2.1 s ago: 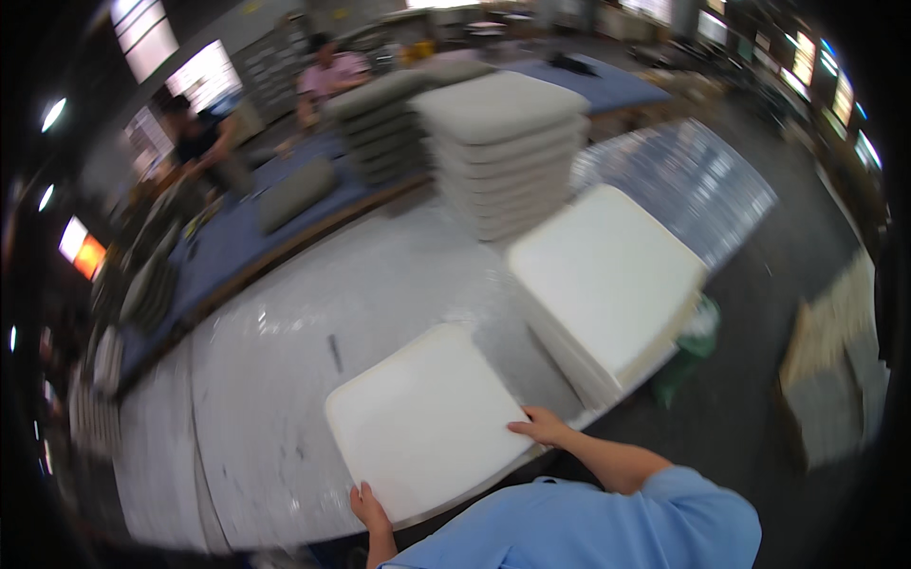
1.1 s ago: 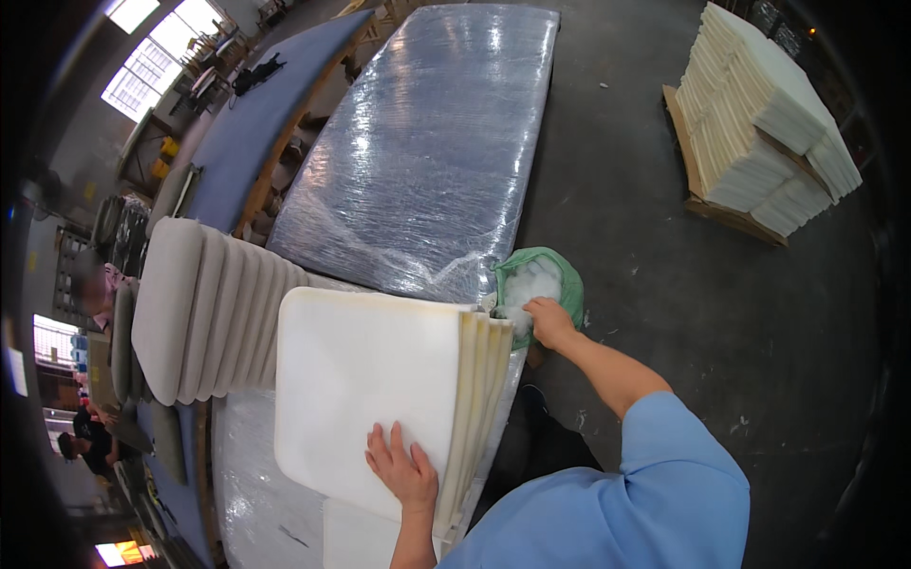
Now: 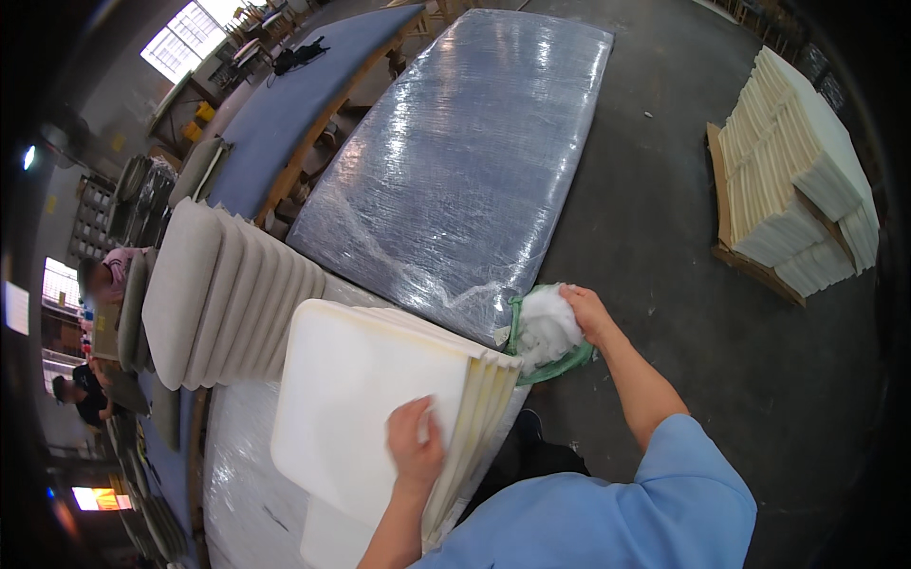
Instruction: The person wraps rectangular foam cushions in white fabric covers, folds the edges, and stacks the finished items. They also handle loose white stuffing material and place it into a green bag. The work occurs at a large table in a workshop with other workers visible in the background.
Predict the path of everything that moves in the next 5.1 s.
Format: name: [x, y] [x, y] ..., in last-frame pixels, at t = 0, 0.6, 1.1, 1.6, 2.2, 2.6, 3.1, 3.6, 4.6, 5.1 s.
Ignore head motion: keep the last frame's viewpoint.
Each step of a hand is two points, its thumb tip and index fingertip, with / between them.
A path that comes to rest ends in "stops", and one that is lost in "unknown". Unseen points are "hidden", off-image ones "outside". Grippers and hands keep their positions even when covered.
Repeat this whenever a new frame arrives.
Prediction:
tuft of white stuffing: [549, 316] [509, 326] [391, 286] [354, 451] [338, 558] [341, 564] [348, 558] [337, 501] [333, 490] [333, 498]
left hand: [430, 417]/[429, 400] [491, 297]/[494, 296] [390, 317]/[416, 314] [370, 485]/[398, 465] [316, 566]/[319, 553] outside [337, 556]/[350, 551] [332, 540]/[335, 535] [346, 501]/[327, 491] [350, 517]/[331, 503]
right hand: [558, 284]/[549, 293] [525, 324]/[519, 309] [536, 318]/[546, 292] [357, 435]/[361, 441] [340, 544]/[339, 541] [341, 552]/[335, 550] [346, 551]/[349, 548] [332, 492]/[336, 488] [324, 478]/[327, 477] [345, 506]/[328, 498]

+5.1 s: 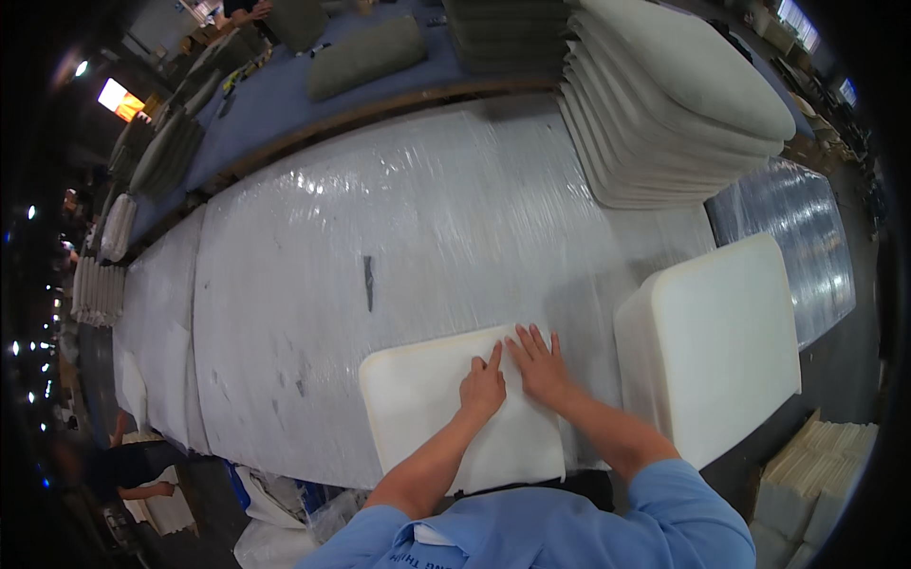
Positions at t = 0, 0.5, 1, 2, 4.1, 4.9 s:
tuft of white stuffing: hidden hidden hidden [759, 394] [637, 502] [612, 501]
left hand: [504, 377]/[498, 342] [504, 372]/[497, 347] [459, 434]/[461, 424] [752, 445]/[753, 434] [625, 513]/[625, 497] [596, 492]/[596, 486]
right hand: [521, 363]/[512, 337] [508, 368]/[504, 337] [539, 403]/[541, 376] [754, 402]/[757, 401] [665, 488]/[654, 481] [631, 495]/[625, 474]

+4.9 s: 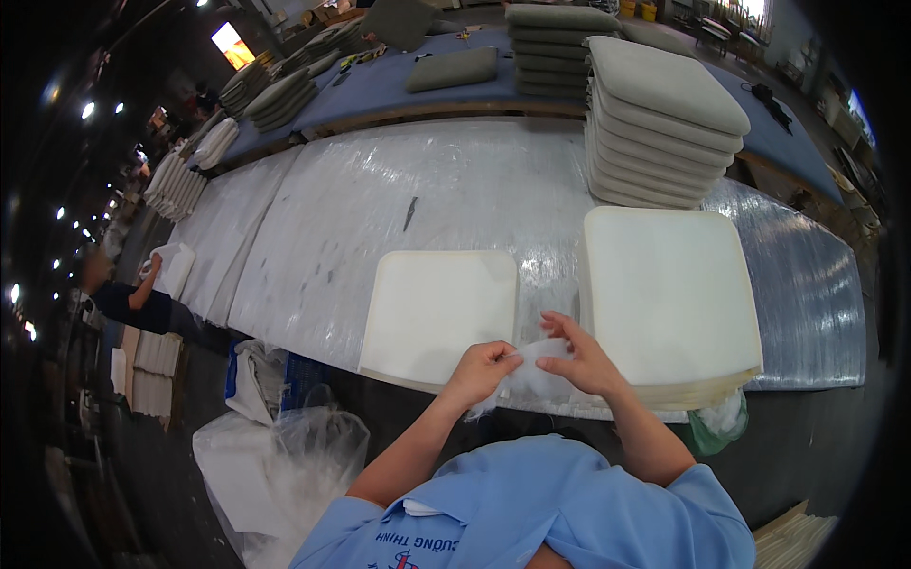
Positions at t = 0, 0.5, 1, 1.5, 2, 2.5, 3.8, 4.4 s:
tuft of white stuffing: [530, 368] [524, 380] [469, 355] [410, 339] [396, 347] [406, 322] [403, 313] [411, 315]
left hand: [518, 359]/[521, 359] [521, 361]/[517, 369] [440, 372]/[448, 374] [395, 327]/[401, 332] [376, 312]/[383, 313] [396, 320]/[405, 326] [400, 300]/[398, 308] [345, 293]/[342, 296]
right hand: [541, 350]/[541, 333] [531, 372]/[538, 369] [497, 327]/[496, 331] [437, 316]/[438, 308] [421, 357]/[430, 356] [420, 294]/[409, 311] [405, 317]/[409, 319] [418, 310]/[427, 315]

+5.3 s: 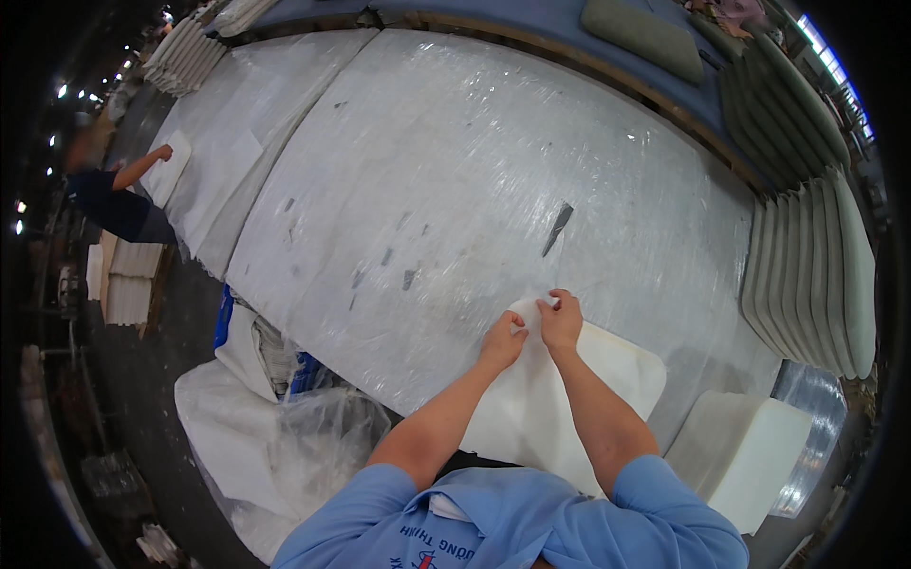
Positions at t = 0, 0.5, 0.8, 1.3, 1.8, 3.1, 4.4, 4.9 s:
left hand: [526, 328]/[519, 318] [527, 337]/[520, 328] [531, 331]/[521, 320] [527, 327]/[514, 311] [531, 330]/[513, 309] [485, 380]/[463, 348] [722, 522]/[736, 506] [724, 508]/[735, 494]
right hand: [544, 298]/[549, 296] [539, 315]/[544, 305] [541, 307]/[545, 303] [542, 300]/[538, 301] [535, 289]/[536, 296] [504, 336]/[509, 302] [702, 549]/[710, 544] [699, 517]/[704, 515]

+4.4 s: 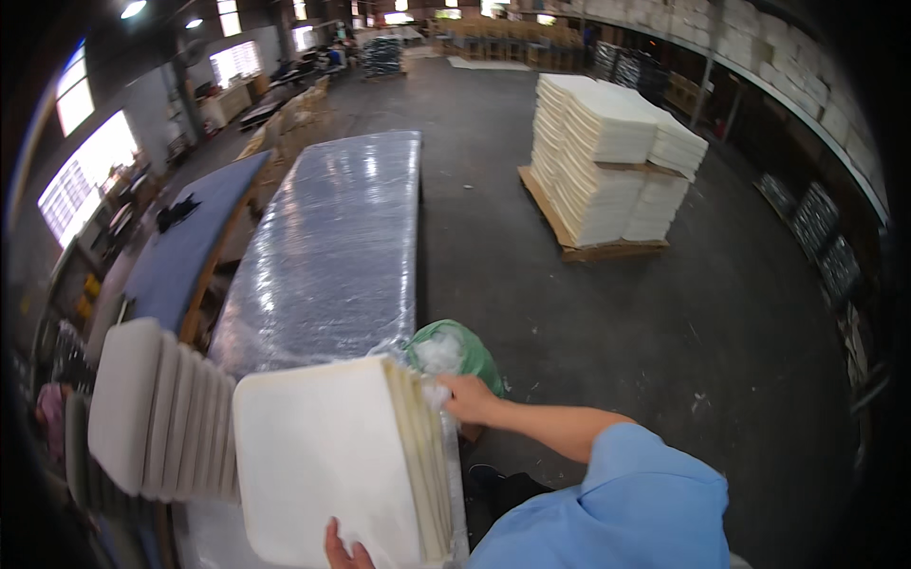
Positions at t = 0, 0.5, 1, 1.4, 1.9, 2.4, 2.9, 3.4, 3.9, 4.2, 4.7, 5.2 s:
left hand: [357, 543]/[333, 524] [362, 490]/[343, 476] [351, 508]/[319, 493] [363, 490]/[341, 475] outside outside outside outside outside outside outside outside
right hand: [444, 402]/[435, 387] [437, 369]/[434, 353] [441, 379]/[444, 363] [432, 366]/[436, 343] [498, 461]/[497, 454] outside/[406, 567] outside outside outside unknown

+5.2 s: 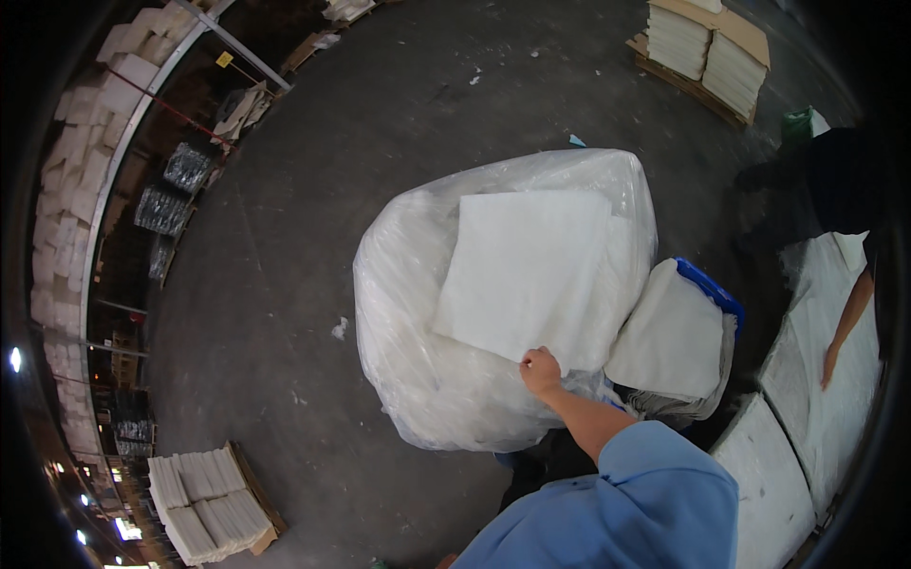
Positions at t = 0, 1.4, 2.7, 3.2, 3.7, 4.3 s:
white batting sheet: [524, 277] [529, 422] outside outside outside outside
left hand: [450, 532]/[452, 535] [505, 392]/[505, 399] outside unknown
right hand: [522, 363]/[526, 361] [620, 491]/[608, 475] outside outside outside outside

